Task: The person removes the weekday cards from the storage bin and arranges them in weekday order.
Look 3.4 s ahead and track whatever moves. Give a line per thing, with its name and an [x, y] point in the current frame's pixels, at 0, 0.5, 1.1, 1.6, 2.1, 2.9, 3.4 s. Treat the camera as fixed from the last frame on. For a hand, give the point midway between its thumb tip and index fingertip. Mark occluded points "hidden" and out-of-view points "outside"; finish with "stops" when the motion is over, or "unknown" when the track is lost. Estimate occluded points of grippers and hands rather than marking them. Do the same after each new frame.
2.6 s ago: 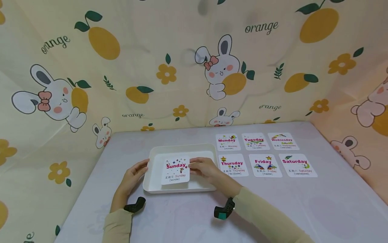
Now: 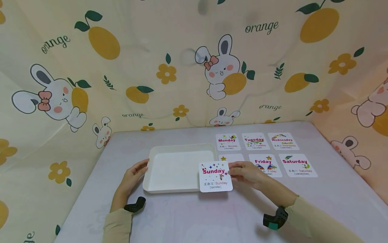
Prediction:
white Sunday card: [215, 176] [226, 179] [235, 184] [238, 189] [240, 193] stops
right hand: [230, 170] [240, 173] [249, 178] [253, 184] [254, 187] [255, 191] [255, 191]

